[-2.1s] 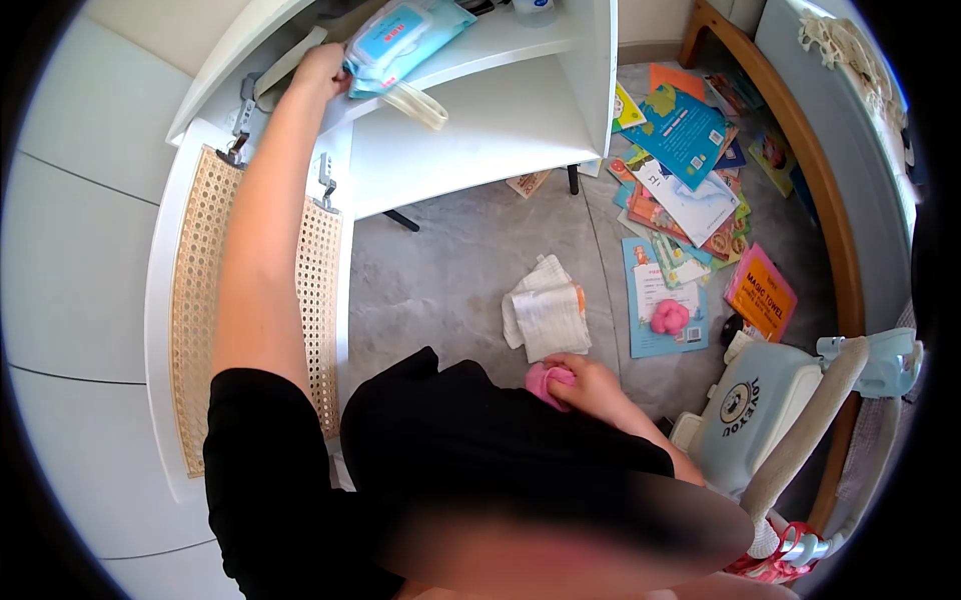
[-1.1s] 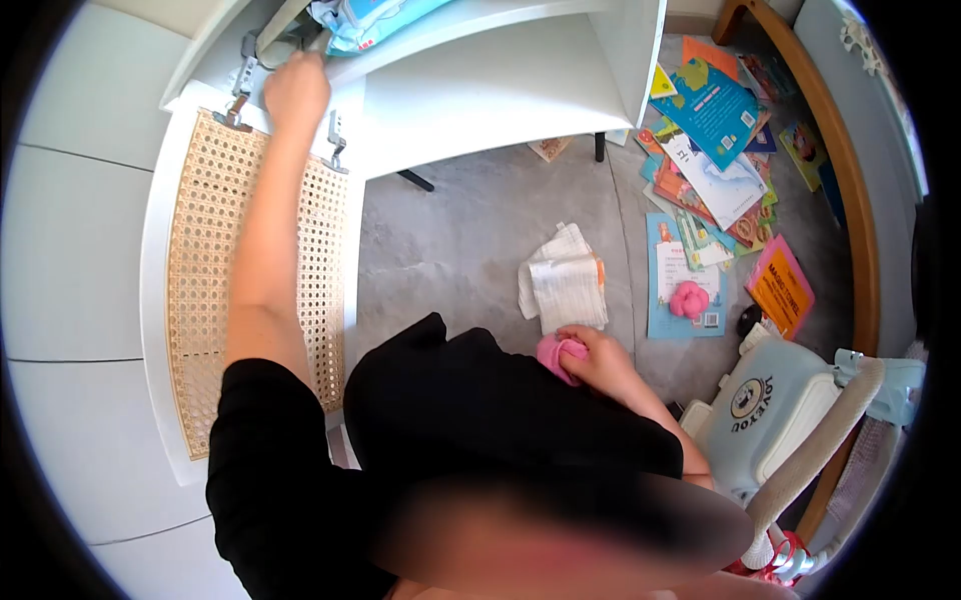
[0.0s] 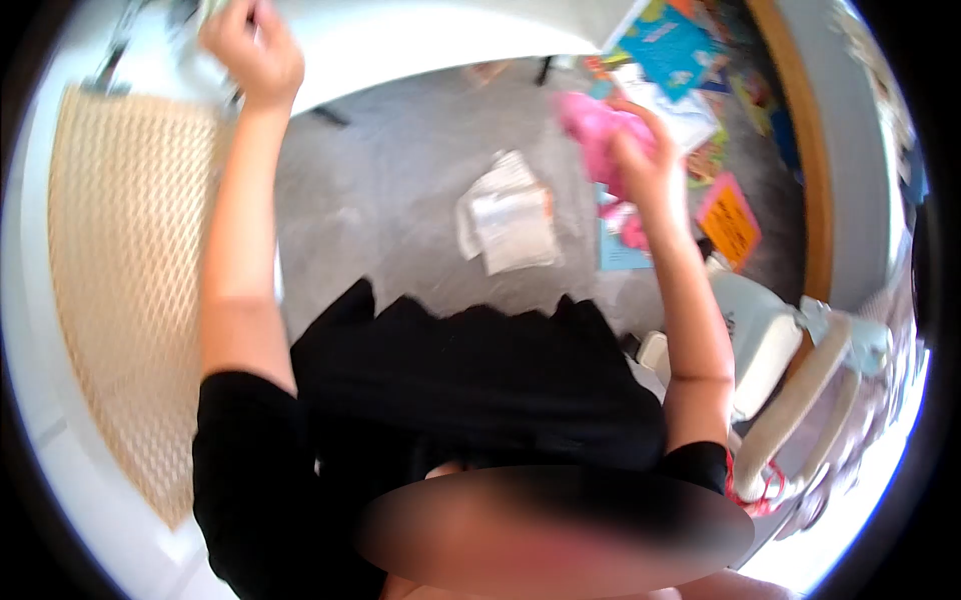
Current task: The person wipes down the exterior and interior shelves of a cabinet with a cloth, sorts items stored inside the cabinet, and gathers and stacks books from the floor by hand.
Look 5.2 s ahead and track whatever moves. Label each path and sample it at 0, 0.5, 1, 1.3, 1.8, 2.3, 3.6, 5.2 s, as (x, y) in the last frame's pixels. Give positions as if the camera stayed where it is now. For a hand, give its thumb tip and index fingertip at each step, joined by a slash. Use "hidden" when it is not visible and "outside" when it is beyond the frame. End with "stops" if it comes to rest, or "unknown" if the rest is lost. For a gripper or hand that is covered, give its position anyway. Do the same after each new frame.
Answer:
pink cleaning cloth: (604, 138) outside (402, 28) outside outside (501, 3) outside (559, 76)
beige bag with strap: (210, 18) outside stops
left hand: (270, 8)/outside (322, 44)/(313, 45) (324, 51)/(321, 46) (323, 52)/(320, 47) (316, 46)/(302, 40) (302, 51)/(291, 48) (324, 41)/(307, 39) (309, 43)/(302, 45)
right hand: (609, 134)/(604, 109) outside (374, 10)/outside outside outside (497, 26)/(490, 11) outside (553, 12)/(553, 12)

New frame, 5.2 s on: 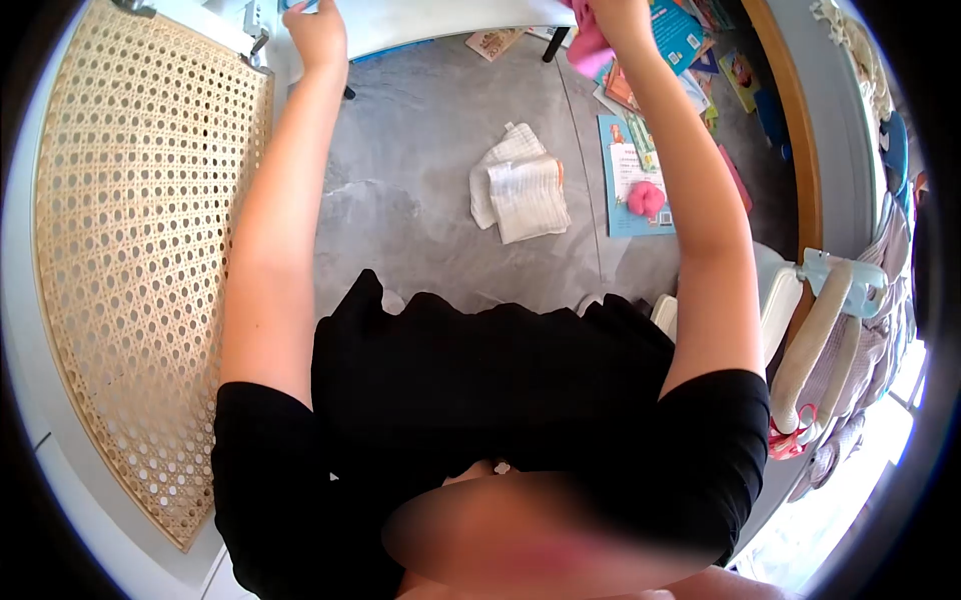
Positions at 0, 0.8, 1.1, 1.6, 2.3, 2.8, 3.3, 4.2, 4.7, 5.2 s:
pink cleaning cloth: (589, 42) (571, 125) (584, 113) (615, 100) (615, 113) (593, 159) (608, 175) outside (375, 95) (605, 205)
white folded cloth: (520, 184) (525, 191) (537, 179) outside hidden outside stops
coiled blue cord: (302, 6) outside stops
left hand: (331, 1)/(321, 4) (507, 175)/(522, 162) (524, 172)/(549, 177) unknown
right hand: outside (562, 102)/(560, 93) (584, 89)/(576, 80) (625, 71)/(614, 69) (620, 81)/(610, 85) (597, 129)/(589, 131) (620, 144)/(605, 149) outside (377, 117)/(384, 119) (612, 186)/(609, 183)

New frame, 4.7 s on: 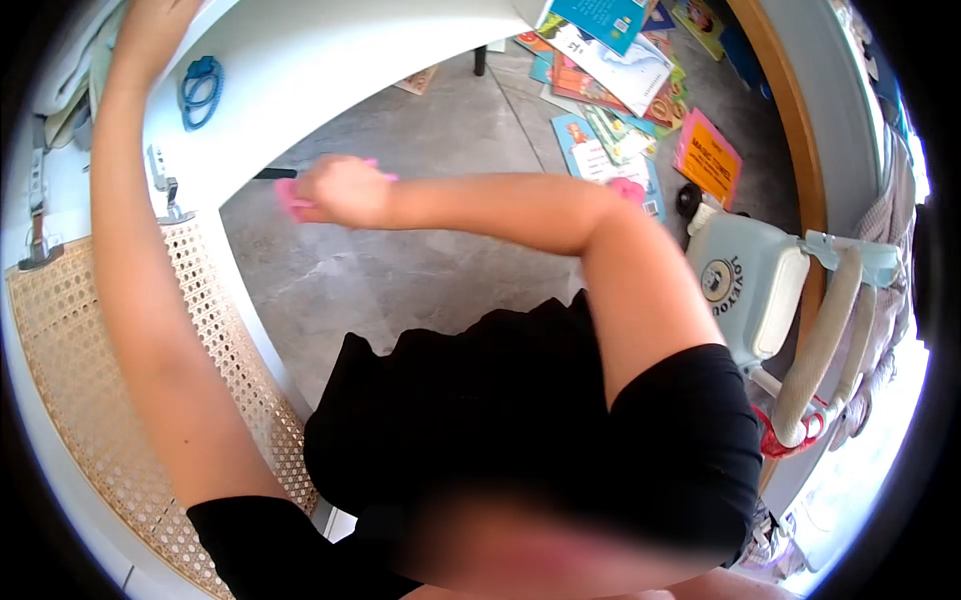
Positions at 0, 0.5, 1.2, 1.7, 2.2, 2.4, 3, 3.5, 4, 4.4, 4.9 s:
pink cleaning cloth: (300, 196) (575, 226) (674, 202) (638, 205) (573, 245) (545, 245) (556, 255) stops
pink flower-shaped toy: (626, 190) (626, 190) (615, 207) outside outside outside outside outside outside hidden hidden
small white pump bottle: hidden (716, 201) (716, 201) (716, 201) (716, 201) (716, 201) (716, 201) (715, 219) (713, 234) (712, 246) (670, 178)
orange and pink Magic Towel pack: (709, 157) (709, 157) (709, 157) (709, 157) (709, 157) (709, 157) (709, 157) (721, 171) (705, 208) (705, 180) (705, 180)
pale blue ride-on toy stroller: (748, 285) (748, 285) (748, 285) (748, 285) (748, 285) (748, 285) (748, 285) (748, 285) (762, 317) (754, 324) (754, 324)
left hand: outside outside (618, 228)/(627, 218) outside unknown
right hand: (309, 222)/(318, 218) (577, 209)/(574, 203) (691, 178)/(687, 181) (649, 184)/(644, 187) (580, 233)/(574, 223) (546, 251)/(543, 217) (626, 95)/(659, 94) (672, 150)/(691, 139) (698, 231)/(717, 221) (691, 246)/(705, 230) (651, 202)/(713, 155)

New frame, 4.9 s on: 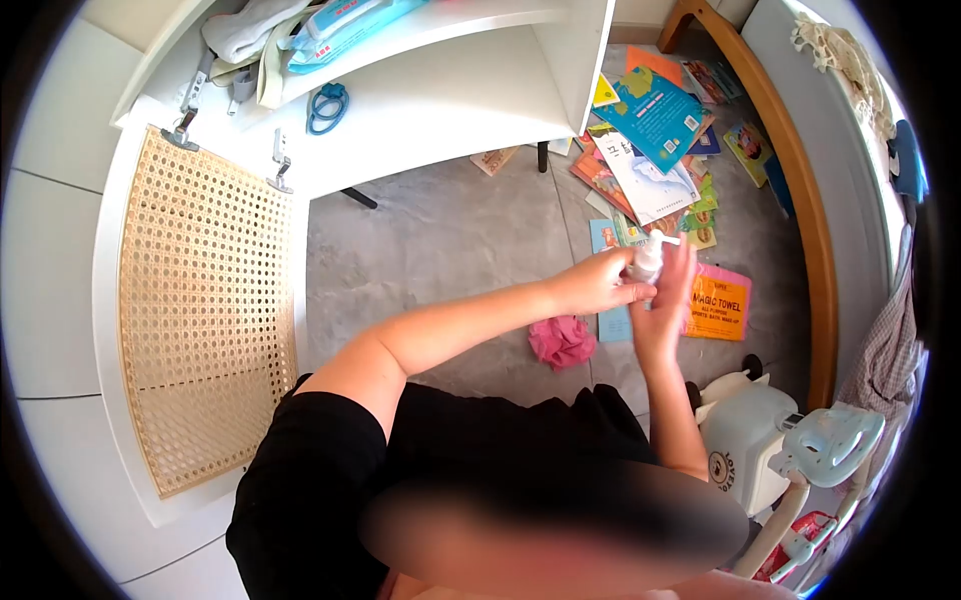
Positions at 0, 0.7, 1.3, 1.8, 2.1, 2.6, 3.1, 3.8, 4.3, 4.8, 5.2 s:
small white pump bottle: (647, 259) (556, 74) outside outside outside outside outside stops
stack of picture books: (643, 180) (643, 180) (643, 180) (643, 180) (648, 186) (644, 183) (653, 195) (657, 196) (662, 194) (655, 197) (651, 211)
left hand: (646, 289)/(647, 253) outside outside outside outside outside (560, 69)/(546, 33) (621, 216)/(636, 199) (623, 198)/(623, 190) (636, 234)/(630, 221) (621, 214)/(612, 219)
right hand: (637, 286)/(693, 246) (642, 294)/(662, 278) (661, 204)/(673, 219) (686, 232)/(685, 240) (691, 219)/(699, 225) (677, 209)/(679, 209) (684, 253)/(689, 246) (689, 239)/(690, 242) (693, 227)/(689, 223) (674, 211)/(672, 209) (665, 247)/(670, 238)

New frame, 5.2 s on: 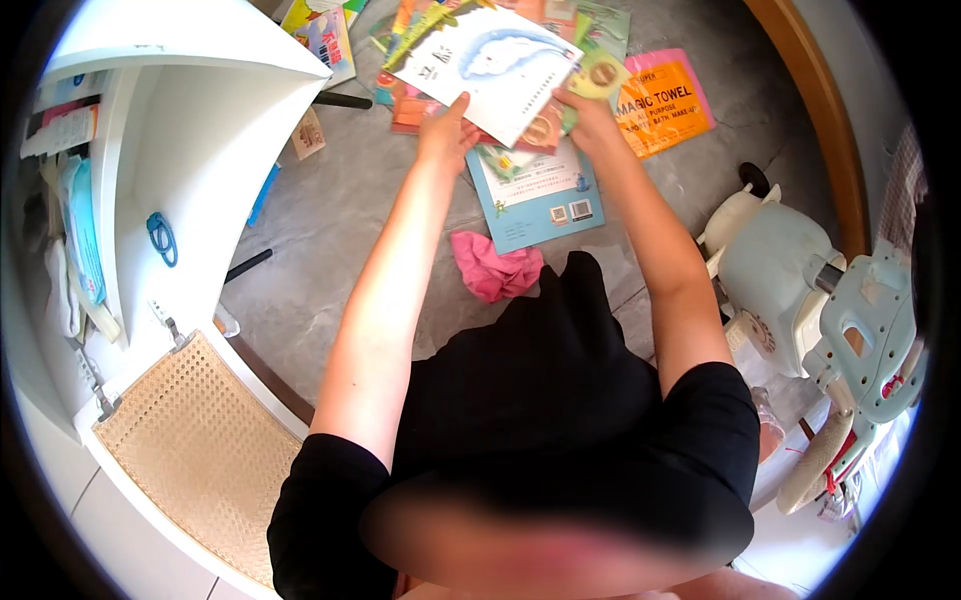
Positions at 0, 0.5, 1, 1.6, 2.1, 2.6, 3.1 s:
stack of picture books: (495, 72) (539, 121) (524, 93) (541, 114) (560, 79) (545, 92) (518, 102)
left hand: (469, 94)/(466, 105) (460, 122)/(461, 113) (418, 86)/(419, 83) (478, 84)/(459, 69) (446, 101)/(421, 55) (474, 120)/(428, 58) (450, 126)/(424, 104)
right hand: (554, 92)/(557, 75) (637, 137)/(634, 123) (618, 67)/(618, 57) (607, 109)/(603, 99) (664, 131)/(668, 100) (622, 138)/(646, 88) (596, 129)/(606, 102)

